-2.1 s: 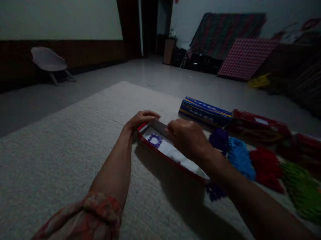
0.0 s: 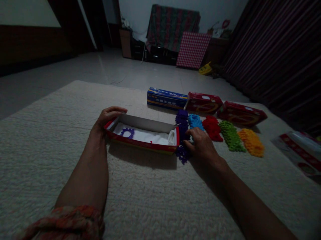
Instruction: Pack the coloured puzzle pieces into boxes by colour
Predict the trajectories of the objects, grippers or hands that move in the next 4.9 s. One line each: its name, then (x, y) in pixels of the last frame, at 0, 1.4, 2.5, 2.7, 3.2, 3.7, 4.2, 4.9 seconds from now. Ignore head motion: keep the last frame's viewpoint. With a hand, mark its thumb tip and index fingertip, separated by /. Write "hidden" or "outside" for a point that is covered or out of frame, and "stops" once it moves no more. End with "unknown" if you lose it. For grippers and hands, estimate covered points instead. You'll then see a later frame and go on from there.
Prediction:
open red cardboard box: (143, 135) (145, 141) stops
purple window puzzle piece: (185, 142) (138, 139) (130, 138) (131, 137) (128, 138) (125, 139) (125, 138) (130, 129)
left hand: (123, 114)/(124, 111) (115, 124)/(118, 118) (116, 123)/(120, 117) stops
right hand: (186, 140)/(185, 136) (142, 136)/(136, 140) (135, 137)/(133, 138) (131, 144)/(132, 140) (129, 144)/(126, 139) (127, 143)/(125, 139) (128, 142)/(125, 138) (167, 122)/(163, 120)

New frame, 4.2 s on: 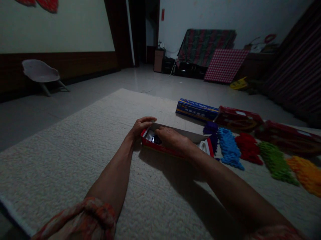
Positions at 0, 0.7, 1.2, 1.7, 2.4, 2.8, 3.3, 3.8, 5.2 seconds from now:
open red cardboard box: (174, 143) (174, 145) (176, 145) (174, 140) (171, 133) (170, 133) (171, 134) (173, 135) (174, 135)
purple window puzzle piece: (154, 139) (161, 131) stops
purple frame puzzle piece: hidden hidden hidden hidden hidden hidden (215, 149) (180, 128) (172, 137)
left hand: (153, 124)/(155, 120) (154, 124)/(156, 120) (156, 123)/(158, 120) (156, 119)/(158, 116) (159, 115)/(160, 112) stops
right hand: (158, 142)/(156, 138) (198, 129)/(195, 127) (201, 140)/(197, 135) (198, 132)/(193, 133) (216, 128)/(213, 129) (217, 148)/(215, 144) (218, 145)/(216, 144) (185, 124)/(183, 126) (183, 127)/(183, 131)

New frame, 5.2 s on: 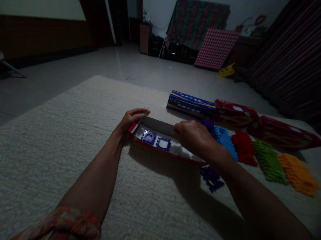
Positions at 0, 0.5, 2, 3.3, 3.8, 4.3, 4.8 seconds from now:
solid purple puzzle piece: hidden (211, 150) (183, 136) (163, 143) stops
purple frame puzzle piece: hidden hidden hidden hidden hidden (208, 146) (219, 137)
right hand: (177, 132)/(176, 136) (217, 151)/(213, 147) (191, 134)/(186, 133) (166, 151)/(167, 144) (220, 137)/(217, 139) (211, 145)/(209, 144) (227, 135)/(225, 133)

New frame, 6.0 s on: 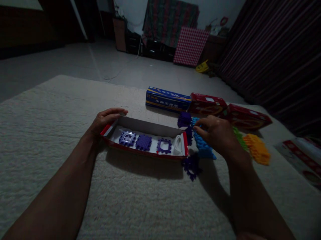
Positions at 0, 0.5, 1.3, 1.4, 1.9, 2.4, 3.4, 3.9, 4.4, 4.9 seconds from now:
purple frame puzzle piece: hidden (188, 133) (195, 125) (186, 127) (164, 143) stops
purple window puzzle piece: hidden hidden hidden hidden hidden hidden (187, 132) (188, 133) (188, 132) (186, 121)
right hand: (195, 126)/(194, 127) (191, 135)/(190, 132) (199, 122)/(200, 122) (190, 123)/(190, 123) (169, 138)/(170, 141) (174, 132)/(174, 134) (188, 133)/(188, 128) (190, 134)/(188, 131) (191, 136)/(188, 133) (193, 119)/(191, 116)

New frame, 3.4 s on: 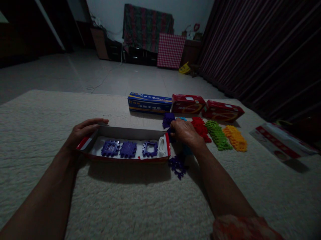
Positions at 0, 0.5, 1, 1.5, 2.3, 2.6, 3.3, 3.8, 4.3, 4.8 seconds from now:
open red cardboard box: (126, 145) (125, 146) (126, 145) (130, 146) (129, 147) (131, 147) (124, 147) (120, 146) (119, 146) (126, 146)
purple window puzzle piece: (172, 132) (172, 133) (171, 133) (164, 123) (123, 147) (120, 150) stops
left hand: (103, 125)/(105, 121) (103, 125)/(104, 121) (103, 126)/(105, 121) (100, 125)/(105, 121) (100, 126)/(104, 122) (99, 126)/(104, 122) (101, 125)/(102, 121) (94, 125)/(97, 121) (95, 125)/(97, 120) (92, 126)/(96, 121)
right hand: (172, 133)/(172, 129) (174, 134)/(172, 131) (175, 136)/(172, 133) (171, 119)/(169, 117) (130, 140)/(128, 143) (141, 128)/(138, 128) (179, 126)/(175, 126) (173, 131)/(171, 129) (172, 132)/(171, 131) (175, 126)/(175, 125)

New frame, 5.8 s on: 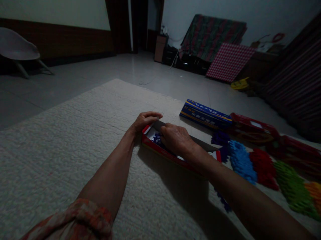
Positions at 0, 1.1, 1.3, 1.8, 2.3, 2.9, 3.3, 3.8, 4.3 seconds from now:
open red cardboard box: (177, 150) (173, 147) (172, 146) (171, 145) (174, 148) (174, 151) (177, 150) (178, 150) (175, 148)
solid purple puzzle piece: hidden (223, 153) (223, 153) (222, 153) (225, 152) (166, 136) (159, 137) (158, 140) (158, 140)
right hand: (163, 133)/(162, 135) (236, 153)/(233, 150) (226, 156)/(226, 148) (224, 161)/(226, 151) (228, 159)/(231, 152) (169, 142)/(171, 134) (162, 143)/(164, 139) (194, 129)/(192, 130) (231, 148)/(228, 145)

